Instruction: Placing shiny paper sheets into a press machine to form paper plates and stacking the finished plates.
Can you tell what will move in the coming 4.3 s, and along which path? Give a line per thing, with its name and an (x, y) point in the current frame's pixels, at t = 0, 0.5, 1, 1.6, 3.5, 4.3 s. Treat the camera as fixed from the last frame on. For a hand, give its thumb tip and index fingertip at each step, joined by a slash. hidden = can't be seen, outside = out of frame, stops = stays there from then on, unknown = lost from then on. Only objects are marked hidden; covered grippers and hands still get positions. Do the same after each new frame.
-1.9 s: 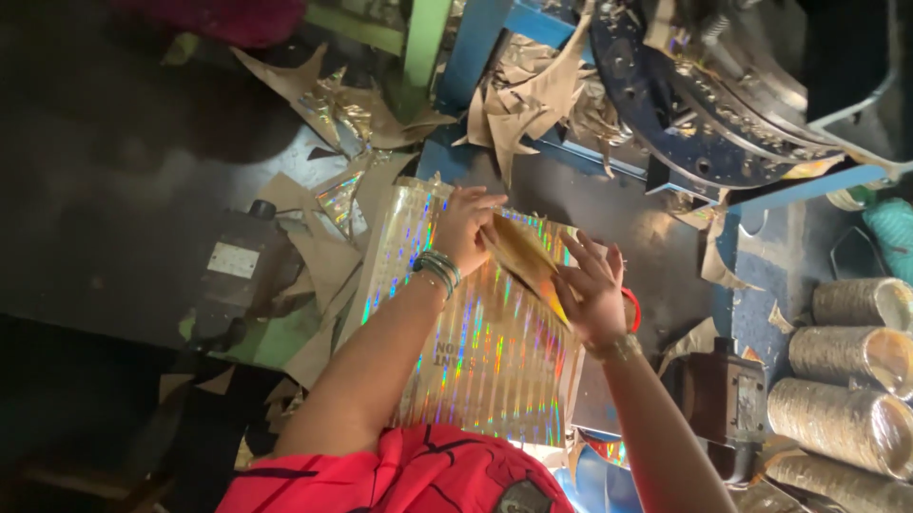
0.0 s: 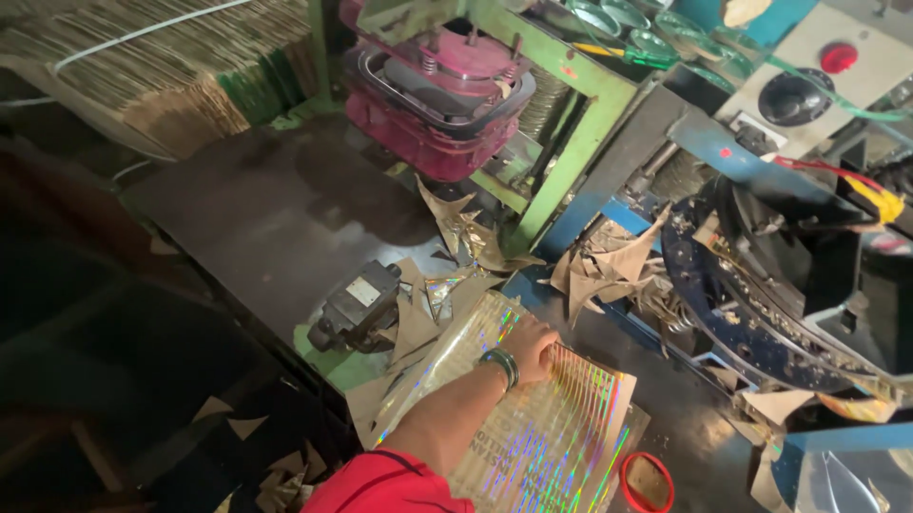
round gold paper plate: hidden (746, 310) (746, 310) (751, 306) hidden (619, 509)
gold holographic sheets / paper plate: (549, 435) (548, 428) (512, 437) (434, 457) (589, 434) (654, 432)
left hand: (544, 353)/(551, 343) (559, 351)/(565, 336) (506, 353)/(509, 352) (380, 397)/(368, 400) (474, 415)/(462, 418) (515, 390)/(516, 386)

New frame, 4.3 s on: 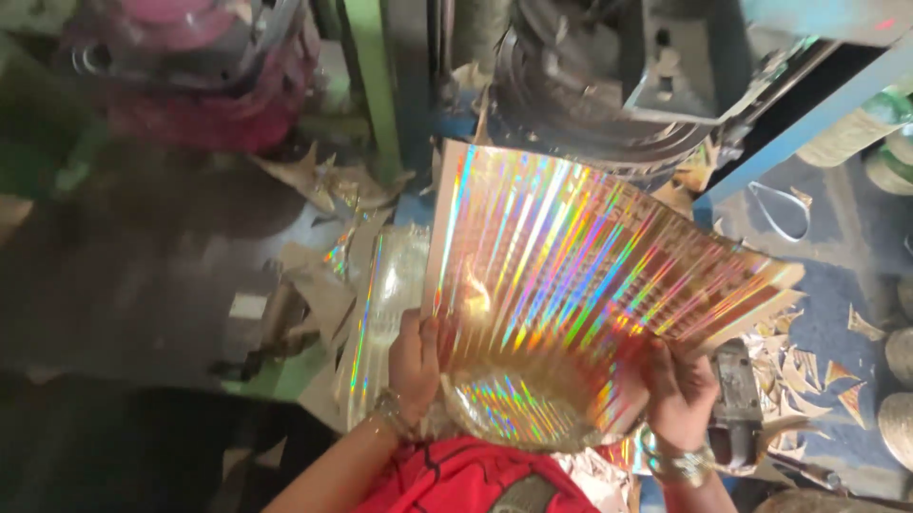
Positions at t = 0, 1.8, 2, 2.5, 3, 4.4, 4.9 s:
round gold paper plate: (516, 409) (516, 409) (554, 356) (693, 414) outside outside outside
gold holographic sheets / paper plate: (578, 278) (580, 81) stops
left hand: (432, 319)/(435, 313) (454, 253)/(443, 248) (471, 305)/(450, 295) (589, 410)/(608, 386) (472, 305)/(468, 282) (429, 304)/(428, 299) (448, 297)/(448, 293)

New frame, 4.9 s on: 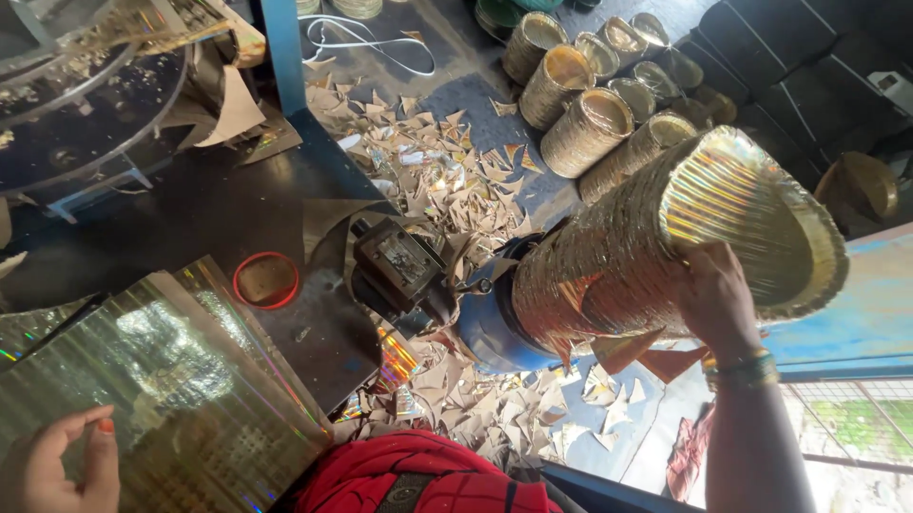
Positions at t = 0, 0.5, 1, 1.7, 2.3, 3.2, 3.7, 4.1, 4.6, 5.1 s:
gold holographic sheets / paper plate: hidden (171, 433) (163, 445) (154, 451) (164, 450) (148, 464) (163, 461) (162, 449) (152, 453) (186, 411)
left hand: (104, 429)/(103, 423) (56, 375)/(40, 369) (17, 405)/outside (15, 412)/outside (23, 407)/(4, 397) (5, 422)/outside (10, 420)/(2, 424) (12, 416)/outside (11, 416)/outside (43, 391)/(16, 373)
right hand: (680, 268)/(682, 248) (462, 371)/(456, 346) (252, 310)/(250, 286) (144, 356)/(143, 351) (144, 333)/(127, 319) (135, 369)/(120, 363) (146, 351)/(119, 327) (140, 337)/(120, 315) (343, 320)/(328, 314) (512, 290)/(504, 273)

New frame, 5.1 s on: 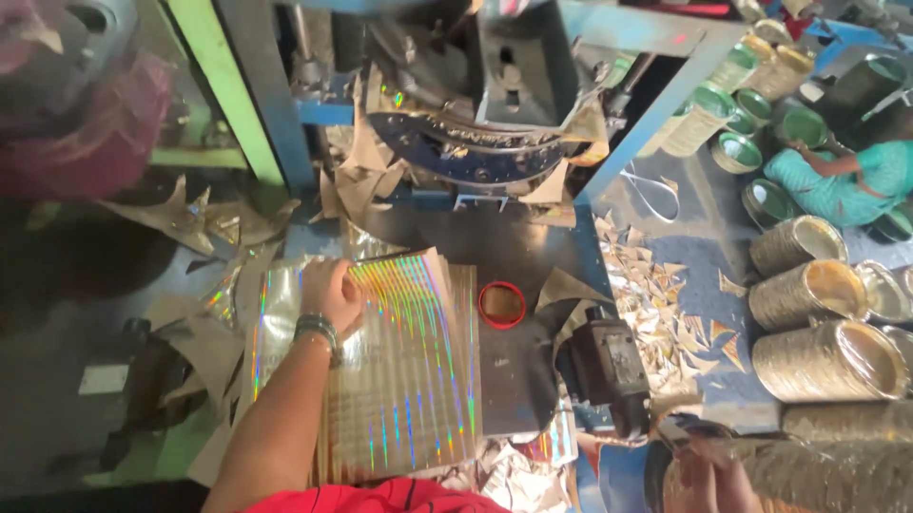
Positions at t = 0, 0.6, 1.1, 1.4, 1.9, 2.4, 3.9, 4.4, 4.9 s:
gold holographic sheets / paper plate: (478, 128) (478, 128) (478, 128) (478, 128) (478, 128) (475, 300) (458, 381) stops
gold holographic sheets / paper plate: (399, 356) (392, 362) (395, 360) (358, 368) (341, 505) (317, 475) (466, 187) (476, 151) (476, 122)
metal press control lever: (702, 427) (657, 378) (645, 361) (659, 393) hidden hidden hidden (671, 407) (677, 410)
left hand: (352, 287)/(352, 268) (350, 290)/(350, 272) (350, 287)/(350, 265) (307, 318)/(311, 313) outside (135, 511)/outside (336, 174)/(344, 178) (364, 111)/(361, 107) (346, 133)/(342, 135)
right hand: (701, 458)/(701, 436) (666, 356)/(668, 341) (644, 328)/(642, 322) (657, 361)/(655, 348) (520, 230)/(520, 185) (475, 399)/(470, 367) (584, 316)/(589, 282) (680, 415)/(675, 405) (695, 426)/(690, 422)

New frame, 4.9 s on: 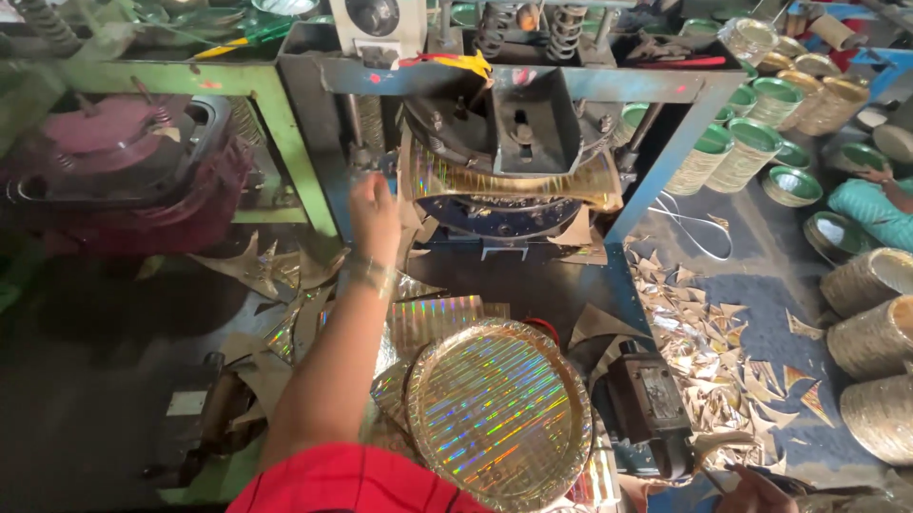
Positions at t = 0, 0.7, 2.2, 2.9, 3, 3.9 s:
gold holographic sheets / paper plate: (499, 413) (498, 410) outside hidden hidden hidden
gold holographic paper sheets: (414, 325) (414, 325) (414, 325) (395, 388) (382, 384) (375, 383)
metal press control lever: (735, 453) (714, 444) hidden (709, 461) stops
left hand: (387, 184)/(384, 186) (448, 360)/(437, 351) (580, 428)/(591, 411) (395, 316)/(390, 295) (388, 317)/(387, 293) (373, 320)/(377, 316)
right hand: (758, 473)/(752, 468) (730, 453)/(727, 444) unknown

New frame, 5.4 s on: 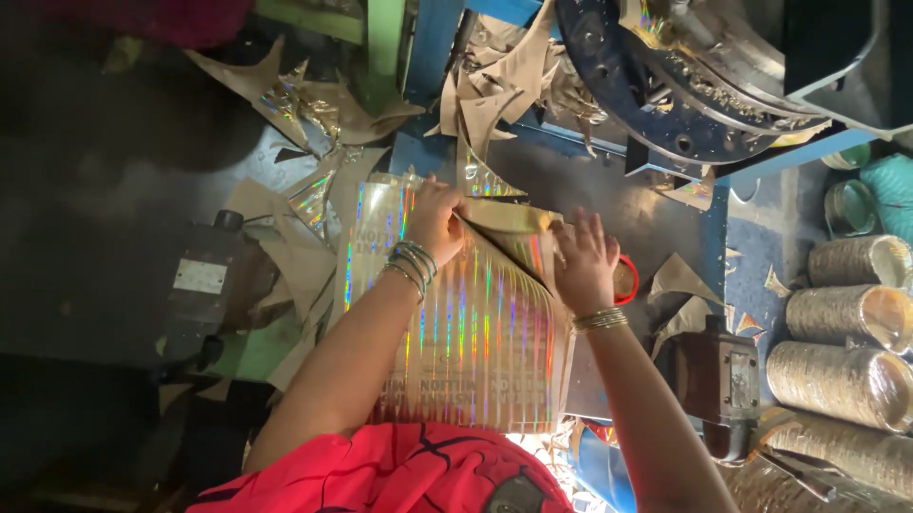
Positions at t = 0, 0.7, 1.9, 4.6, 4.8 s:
gold holographic paper sheets: (471, 321) (480, 316) (520, 328) hidden outside
metal press control lever: (792, 470) (792, 470) (797, 489) hidden hidden
paper trimming scrap: hidden hidden (822, 115) (762, 138) (692, 329)
left hand: (457, 221)/(462, 216) (467, 221)/(467, 217) (508, 220)/(486, 199) unknown
right hand: (554, 247)/(558, 220) (543, 270)/(544, 258) outside/(823, 512) (786, 191)/(786, 169) (706, 398)/(727, 334)

